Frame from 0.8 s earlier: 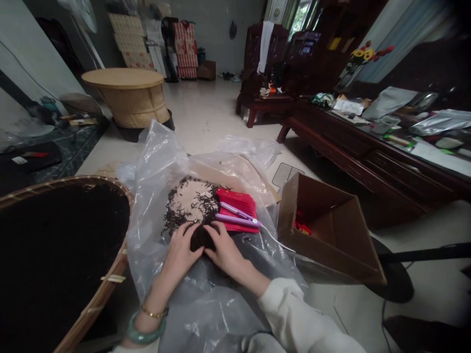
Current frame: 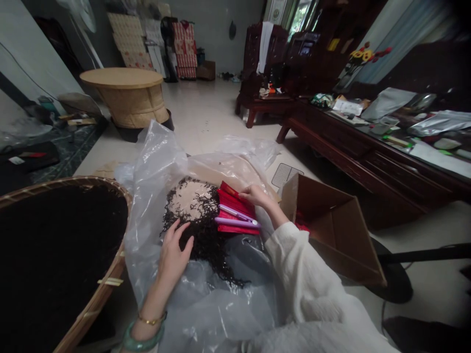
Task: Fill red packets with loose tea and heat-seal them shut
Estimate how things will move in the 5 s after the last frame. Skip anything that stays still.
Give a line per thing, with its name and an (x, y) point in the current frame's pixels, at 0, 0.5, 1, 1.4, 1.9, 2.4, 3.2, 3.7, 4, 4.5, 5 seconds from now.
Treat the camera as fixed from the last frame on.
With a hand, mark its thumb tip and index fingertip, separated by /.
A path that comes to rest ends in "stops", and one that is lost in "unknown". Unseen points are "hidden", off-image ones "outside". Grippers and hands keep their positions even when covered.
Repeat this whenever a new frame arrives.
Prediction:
red tea packet: (234, 194) (209, 237) (206, 237) (205, 238) (205, 240) (203, 242) (211, 235) (205, 239) (208, 234) (211, 240) (209, 235)
left hand: (189, 235)/(189, 223) (202, 241)/(205, 240) (202, 240)/(204, 239) (201, 240)/(202, 238) (201, 243)/(204, 240) (201, 241)/(203, 243) (200, 240)/(200, 230) (198, 236)/(201, 237) (197, 235)/(200, 237) (198, 236)/(203, 238) (208, 244)/(208, 224)
right hand: (241, 194)/(241, 201) (218, 227)/(210, 211) (219, 221)/(213, 209) (219, 221)/(211, 211) (215, 221)/(215, 217) (215, 226)/(210, 229) (218, 232)/(219, 238) (212, 244)/(212, 250) (215, 237)/(215, 243) (208, 251)/(208, 250) (210, 228)/(202, 240)

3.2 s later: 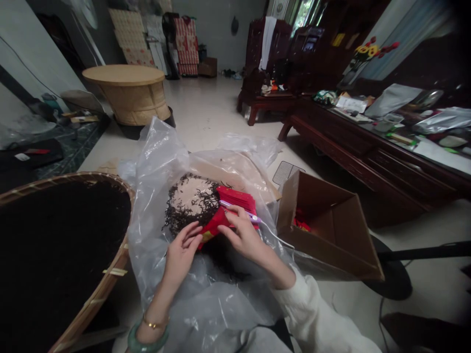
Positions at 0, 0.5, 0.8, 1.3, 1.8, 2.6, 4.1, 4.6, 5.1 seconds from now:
red tea packet: (211, 228) (205, 233) (208, 227) (211, 233) (209, 228) (196, 232) (187, 228) stops
handful of dark tea leaves: hidden hidden hidden hidden hidden hidden (220, 215) (202, 216) (198, 217)
left hand: (201, 233)/(200, 224) (198, 230)/(201, 231) (197, 228)/(201, 231) (199, 229)/(203, 231) (208, 238)/(208, 218) (196, 236)/(198, 220) (193, 229)/(188, 215) stops
right hand: (218, 226)/(219, 232) (212, 237)/(212, 242) (215, 230)/(215, 236) (208, 244)/(209, 243) (210, 222)/(203, 233) (201, 220)/(194, 244) (221, 225)/(211, 211) (209, 222)/(192, 208) (202, 220)/(194, 220)

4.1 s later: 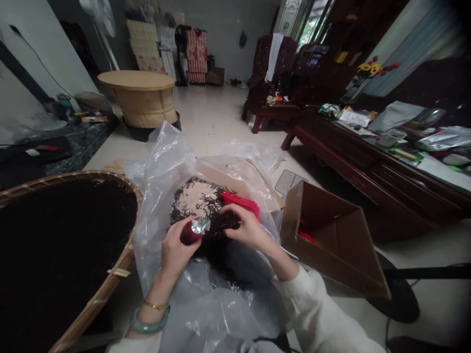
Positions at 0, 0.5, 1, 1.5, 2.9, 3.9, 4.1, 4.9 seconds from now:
red tea packet: (193, 231) (195, 230) (195, 230) (193, 232) (189, 233) (203, 236) (203, 240) (215, 256)
handful of dark tea leaves: (227, 221) (209, 220) (205, 221) (196, 226) hidden hidden hidden hidden
left hand: (198, 233)/(194, 218) (200, 232)/(196, 215) (201, 233)/(195, 216) (201, 234)/(193, 219) (199, 233)/(187, 219) (209, 243)/(205, 229) (213, 245)/(210, 229) (213, 244)/(211, 236)
right hand: (227, 231)/(218, 216) (216, 227)/(200, 211) (209, 225)/(201, 224) (204, 224)/(196, 224) (204, 230)/(192, 232) (203, 236)/(207, 235) (203, 241)/(207, 242) (210, 240)/(210, 234)

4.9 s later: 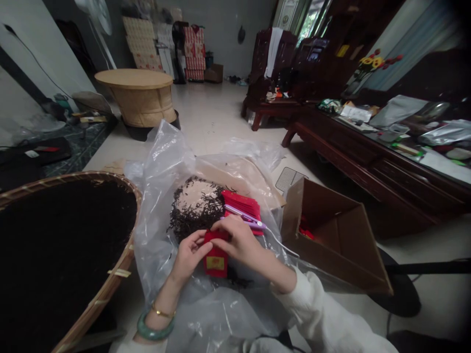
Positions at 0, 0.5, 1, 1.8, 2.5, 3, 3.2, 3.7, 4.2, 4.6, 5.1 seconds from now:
purple heat sealer: (245, 218) (245, 218) (245, 218) (245, 218) (245, 218) (245, 218) (245, 218) (245, 218) (235, 218) (235, 216) (214, 230)
red tea packet: (216, 255) (213, 251) (207, 239) (205, 236) (204, 236) (212, 236) (215, 242) (216, 251) (207, 247) (206, 245) (211, 257)
left hand: (213, 243)/(212, 235) (213, 236)/(208, 234) (209, 240)/(205, 226) (204, 242)/(202, 224) (208, 241)/(207, 227) (204, 233)/(206, 230) (208, 233)/(207, 232) (218, 241)/(215, 232) (218, 241)/(216, 232) (217, 241)/(216, 233) (224, 252)/(220, 244)
right hand: (211, 239)/(210, 234) (214, 233)/(216, 236) (213, 235)/(211, 237) (205, 248)/(201, 245) (205, 241)/(204, 243) (210, 230)/(207, 222) (209, 230)/(209, 227) (208, 233)/(208, 235) (230, 226)/(233, 206) (231, 224)/(230, 210) (211, 241)/(207, 230)

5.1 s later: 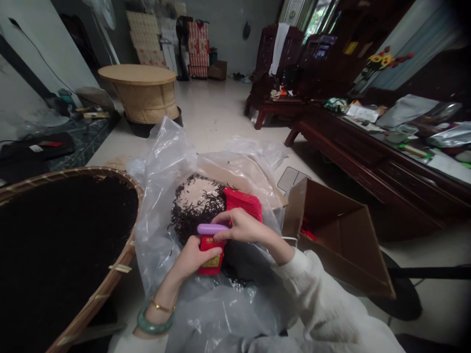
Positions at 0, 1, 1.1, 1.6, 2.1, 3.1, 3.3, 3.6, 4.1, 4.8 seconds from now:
purple heat sealer: (216, 229) (213, 226) (213, 226) (211, 227) (212, 226) (216, 228) (229, 219) (240, 214) (250, 221) (250, 221)
red tea packet: (211, 255) (209, 255) (209, 255) (208, 256) (209, 254) (208, 252) (207, 251) (209, 250) (213, 250) (360, 215)
left hand: (225, 251)/(221, 242) (222, 244)/(217, 239) (221, 242)/(217, 237) (210, 227)/(205, 225) (213, 231)/(208, 224) (216, 231)/(213, 229) (214, 229)/(210, 229) (210, 226)/(209, 229) (208, 228)/(206, 234) (197, 221)/(197, 220)
right hand: (212, 239)/(208, 228) (211, 232)/(206, 225) (211, 233)/(206, 225) (210, 235)/(204, 226) (211, 233)/(206, 226) (211, 235)/(208, 227) (224, 228)/(221, 213) (234, 221)/(233, 206) (213, 231)/(215, 236) (330, 218)/(323, 217)

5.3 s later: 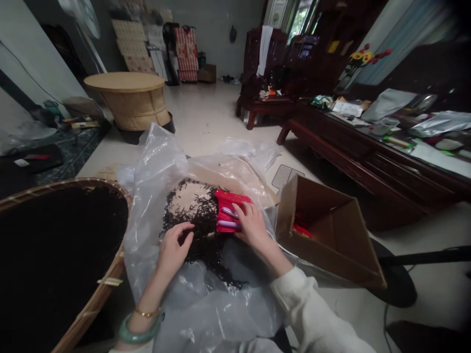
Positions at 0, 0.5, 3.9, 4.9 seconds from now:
purple heat sealer: (235, 219) (248, 218) (222, 181) (224, 196)
stack of red packets: (233, 209) (236, 210) (171, 197) (199, 201)
left hand: (192, 232)/(194, 226) (222, 228)/(225, 196) (179, 193)/(170, 186) (187, 214)/(194, 201)
right hand: (236, 234)/(232, 205) (254, 229)/(250, 218) (225, 190)/(227, 185) (225, 208)/(220, 201)

